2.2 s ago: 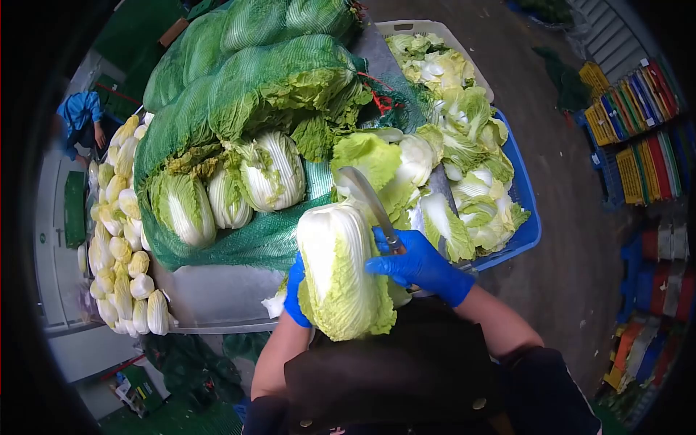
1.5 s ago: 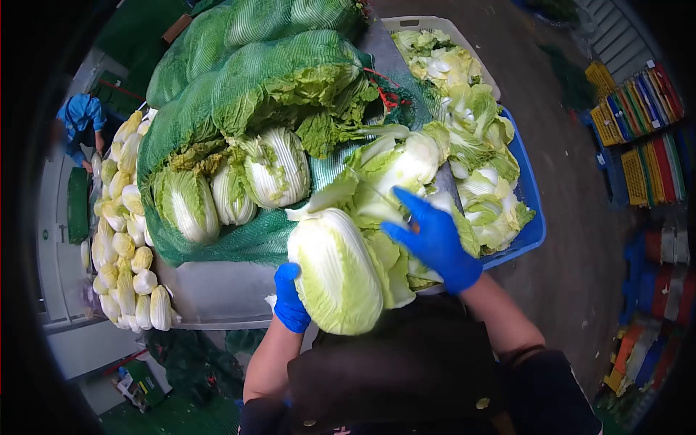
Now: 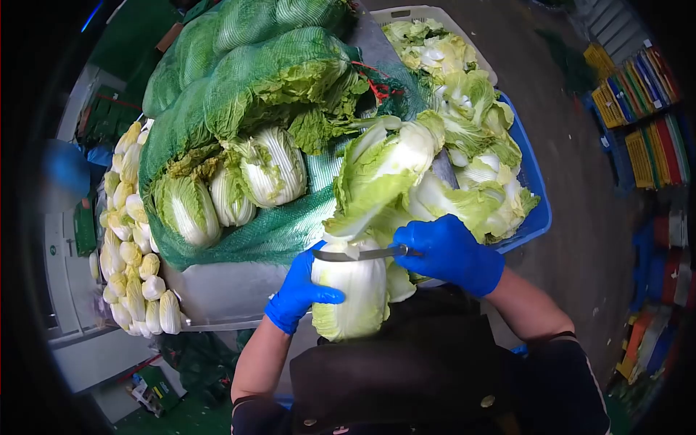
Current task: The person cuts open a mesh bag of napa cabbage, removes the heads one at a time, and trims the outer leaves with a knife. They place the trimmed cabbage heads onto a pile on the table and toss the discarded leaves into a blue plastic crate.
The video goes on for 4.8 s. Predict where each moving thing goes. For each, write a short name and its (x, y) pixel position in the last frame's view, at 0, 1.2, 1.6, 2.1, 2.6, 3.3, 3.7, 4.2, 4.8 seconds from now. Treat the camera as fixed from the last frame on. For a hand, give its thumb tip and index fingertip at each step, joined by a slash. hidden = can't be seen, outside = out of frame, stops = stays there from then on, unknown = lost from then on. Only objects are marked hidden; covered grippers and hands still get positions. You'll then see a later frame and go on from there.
curved knife: (368, 254) hidden hidden hidden hidden (509, 111) (444, 121) (333, 150) (441, 224)
napa cabbage head: (350, 289) (290, 294) (216, 318) (138, 279) (138, 264) hidden hidden hidden hidden
napa cabbage head: (271, 166) (271, 166) (271, 166) (271, 166) (271, 166) (271, 166) (271, 166) (299, 192) (372, 216)
bunch of loose cabbage leaves: (391, 179) (376, 218) (395, 204) (442, 131) (451, 121) stops
left hand: (345, 299)/(346, 245) (256, 275)/(292, 251) (196, 315)/(207, 291) (123, 297)/(124, 278) (107, 260)/(112, 248) (161, 207)/(164, 190) (256, 206)/(251, 200) (308, 247)/(274, 218) (403, 217)/(366, 166)
right hand: (402, 261)/(404, 251) (383, 234)/(392, 221) (382, 265)/(383, 257) (481, 172)/(482, 174) (473, 207)/(469, 208) (484, 127)/(484, 126) (300, 186)/(308, 166) (338, 168)/(340, 182) (432, 224)/(438, 214)

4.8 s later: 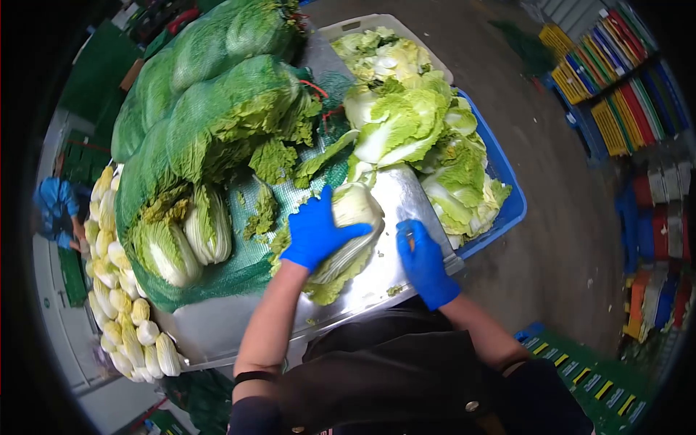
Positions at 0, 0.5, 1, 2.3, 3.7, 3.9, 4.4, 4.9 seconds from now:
curved knife: (409, 234) (381, 231) hidden hidden (378, 171) (340, 211) (420, 150) (314, 195)
napa cabbage head: (340, 237) (336, 232) (333, 229) (327, 239) (339, 241) (338, 240) (269, 247) (244, 257)
left hand: (370, 233)/(327, 189) (352, 234)/(331, 184) (347, 222)/(330, 181) (307, 229)/(297, 209) (358, 264)/(315, 215) (356, 260)/(313, 218) (243, 281)/(216, 240) (210, 295)/(216, 243)
right hand: (399, 236)/(405, 224) (378, 237)/(386, 230) (377, 225)/(384, 220) (346, 218)/(352, 187) (373, 219)/(373, 199) (332, 223)/(330, 205) (396, 176)/(403, 174) (308, 254)/(312, 241)

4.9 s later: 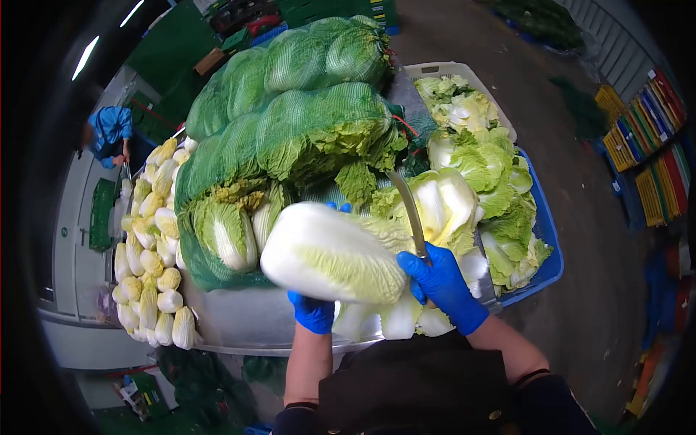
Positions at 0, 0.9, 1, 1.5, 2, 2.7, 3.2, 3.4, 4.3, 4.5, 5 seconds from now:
curved knife: (413, 217) (407, 258) (404, 261) (446, 222) (383, 272) hidden hidden hidden (390, 106) (405, 106) (402, 125)
napa cabbage head: (332, 256) (394, 297) (394, 303) (354, 278) (227, 314) (137, 266) hidden hidden hidden hidden hidden
napa cabbage head: (353, 123) (353, 123) (353, 123) (353, 123) (353, 123) (353, 123) (353, 123) (353, 123) (355, 116) (369, 120) (349, 141)
bunch of loose cabbage leaves: (430, 223) (430, 223) (430, 223) (430, 223) (393, 251) (507, 182) (505, 190) stops
left hand: (292, 280)/(304, 237) (386, 308)/(373, 256) (382, 308)/(375, 260) (324, 281)/(338, 264) (196, 318)/(214, 289) (123, 282)/(129, 266) (116, 250)/(126, 241) (126, 229)/(132, 218) (356, 124)/(326, 117) (367, 142)/(345, 129) (366, 152)/(328, 142)
right hand: (401, 263)/(399, 255) (399, 309)/(414, 253) (400, 311)/(412, 259) (426, 267)/(431, 267) (386, 290)/(388, 290) (501, 195)/(501, 204) (443, 220)/(445, 226) (433, 233)/(434, 236) (382, 109)/(382, 119) (397, 113)/(398, 124) (383, 142)/(389, 137)

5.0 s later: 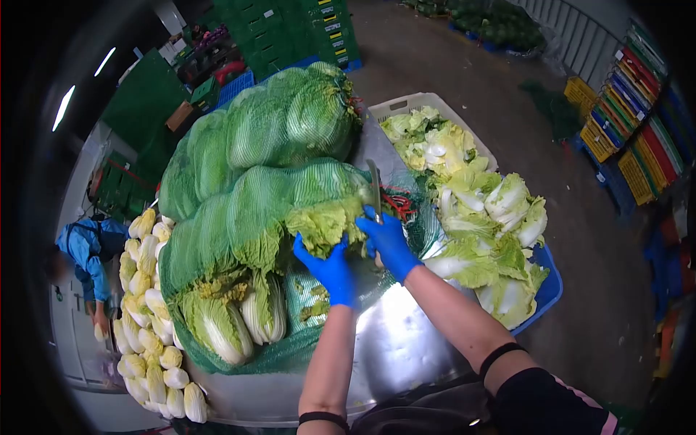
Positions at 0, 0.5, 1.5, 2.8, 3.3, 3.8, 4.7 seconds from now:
curved knife: (376, 198) (448, 324) hidden (451, 286) (406, 312) (419, 307) (417, 314)
napa cabbage head: (324, 217) (387, 348) (388, 331) (378, 347) (393, 340) (400, 337) (363, 341)
bunch of loose cabbage leaves: hidden hidden hidden (417, 310) (383, 316) (398, 322) (398, 322)
left hand: (342, 239)/(300, 232) (347, 373)/(333, 356) (383, 347)/(364, 315) (368, 354)/(352, 328) (348, 338)/(316, 317) (393, 361)/(368, 324) (371, 358)/(334, 330)
right hand: (359, 223)/(365, 211) (435, 349)/(436, 348) (423, 338)/(430, 334) (441, 307)/(442, 297) (400, 345)/(402, 318) (413, 343)/(412, 318) (434, 329)/(433, 316)

